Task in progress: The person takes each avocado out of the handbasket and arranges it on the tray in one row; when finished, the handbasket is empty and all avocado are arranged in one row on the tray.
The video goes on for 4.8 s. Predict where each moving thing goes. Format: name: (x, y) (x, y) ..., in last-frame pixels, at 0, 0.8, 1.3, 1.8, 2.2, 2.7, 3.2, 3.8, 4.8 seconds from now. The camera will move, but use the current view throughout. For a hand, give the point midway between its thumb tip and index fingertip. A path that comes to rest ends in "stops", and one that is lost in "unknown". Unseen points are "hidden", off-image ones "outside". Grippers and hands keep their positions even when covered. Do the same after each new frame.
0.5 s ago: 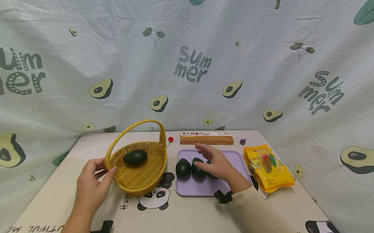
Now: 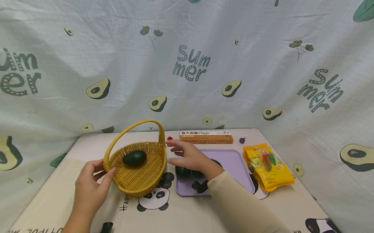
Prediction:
dark green avocado: (135, 158) (135, 158) (135, 158) (134, 160) (134, 158) (138, 161) (138, 153) (148, 150) (183, 149)
right hand: (164, 152) (137, 147) (130, 148) (126, 152) (128, 158) (129, 163) (125, 157) (136, 153) (174, 150)

